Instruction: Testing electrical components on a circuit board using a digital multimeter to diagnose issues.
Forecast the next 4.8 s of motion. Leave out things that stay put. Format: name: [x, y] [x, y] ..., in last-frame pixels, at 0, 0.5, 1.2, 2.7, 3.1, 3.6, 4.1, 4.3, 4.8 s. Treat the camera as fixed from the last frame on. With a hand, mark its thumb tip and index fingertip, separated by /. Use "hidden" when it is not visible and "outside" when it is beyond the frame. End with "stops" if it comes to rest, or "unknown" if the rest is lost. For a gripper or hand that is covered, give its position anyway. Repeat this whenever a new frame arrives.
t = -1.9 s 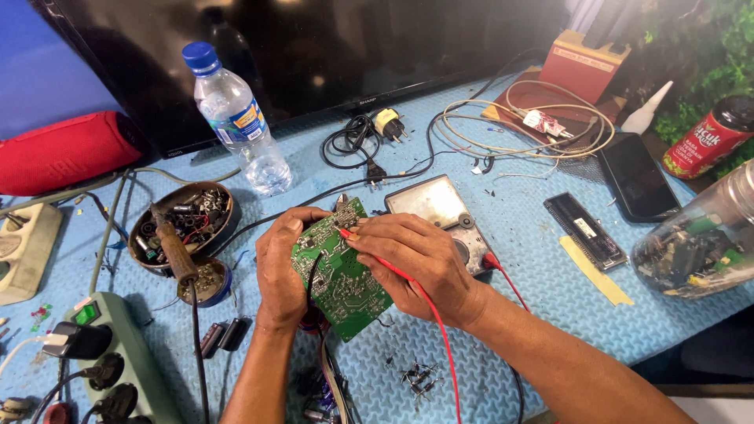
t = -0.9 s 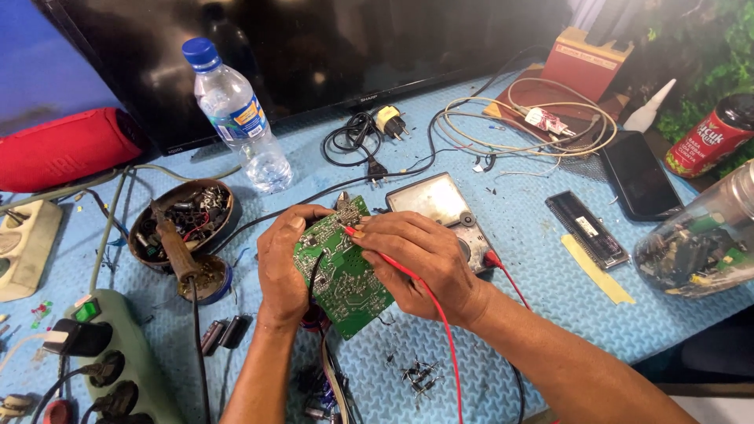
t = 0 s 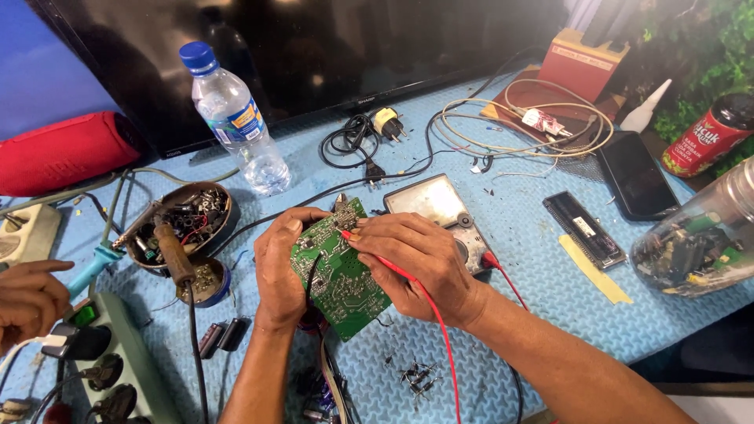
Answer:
red multimeter test probe: [379, 258] [380, 258] [397, 232] [391, 238] [392, 237] [393, 239] [392, 239] [393, 240] [383, 252]
right hand: [357, 254]/[350, 248] [358, 254]/[352, 248] [381, 228]/[372, 217] [373, 234]/[363, 225] [372, 234]/[364, 226] [374, 234]/[363, 225] [374, 235]/[363, 225] [372, 236]/[363, 227] [362, 249]/[353, 240]

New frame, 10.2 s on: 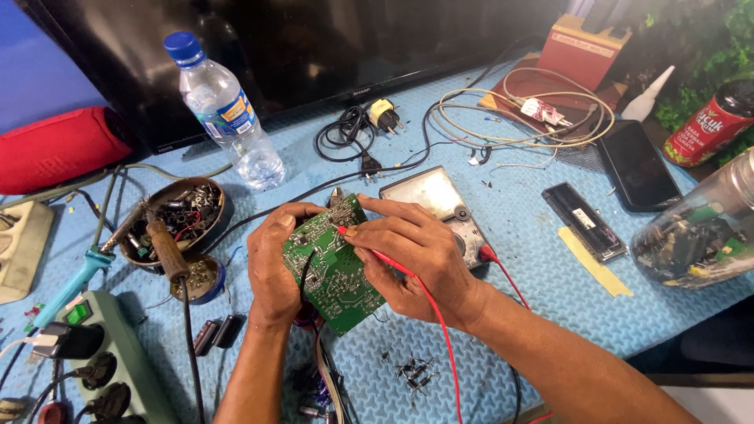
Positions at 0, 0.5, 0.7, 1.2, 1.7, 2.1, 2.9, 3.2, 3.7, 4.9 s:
red multimeter test probe: [376, 252] [374, 248] [376, 239] [385, 221] [375, 235] [376, 235] [387, 211] [377, 226] [379, 199] [364, 245]
left hand: [294, 223]/[326, 211] [293, 214]/[327, 202] [288, 204]/[317, 199] [297, 206]/[311, 206] [299, 212]/[306, 218] [296, 215]/[305, 214] [296, 209]/[310, 201] [290, 210]/[319, 210] [267, 208]/[324, 196] [291, 213]/[333, 207]
right hand: [358, 246]/[350, 243] [356, 245]/[348, 240] [360, 234]/[351, 230] [369, 215]/[364, 210] [395, 235]/[354, 223] [398, 241]/[356, 225] [372, 216]/[359, 206] [364, 228]/[347, 218] [364, 202]/[349, 194] [341, 241]/[336, 235]

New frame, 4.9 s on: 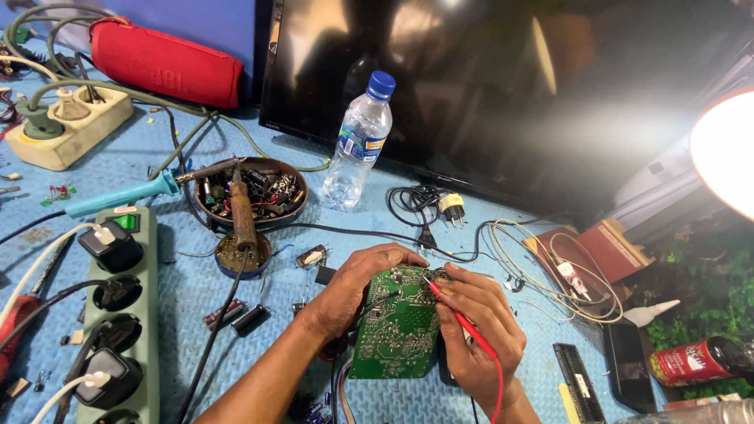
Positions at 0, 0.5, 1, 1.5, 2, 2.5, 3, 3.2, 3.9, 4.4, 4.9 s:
red multimeter test probe: [462, 319] [462, 320] [464, 319] [465, 317] [534, 286] [483, 316] [427, 336] [419, 344] [425, 336] [421, 337] [417, 338]
right hand: [440, 304]/[439, 297] [441, 304]/[439, 297] [443, 305]/[440, 297] [443, 304]/[442, 296] [529, 274]/[514, 261] [467, 298]/[471, 291] [416, 318]/[412, 302] [412, 329]/[405, 304] [417, 321]/[409, 296] [414, 322]/[405, 300] [413, 325]/[401, 302]

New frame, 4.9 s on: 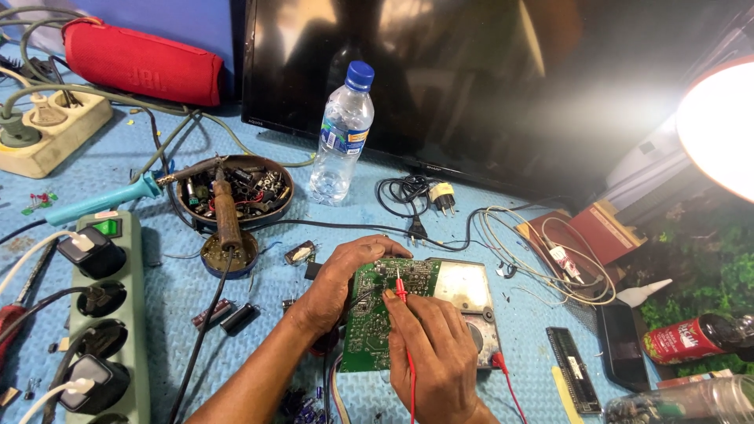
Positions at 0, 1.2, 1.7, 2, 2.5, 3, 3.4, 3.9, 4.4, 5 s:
right hand: [401, 317]/[388, 294] [395, 317]/[387, 298] [393, 319]/[384, 299] [394, 325]/[384, 302] [397, 323]/[385, 303] [399, 325]/[386, 305] [397, 325]/[385, 303] [396, 329]/[386, 310] stops

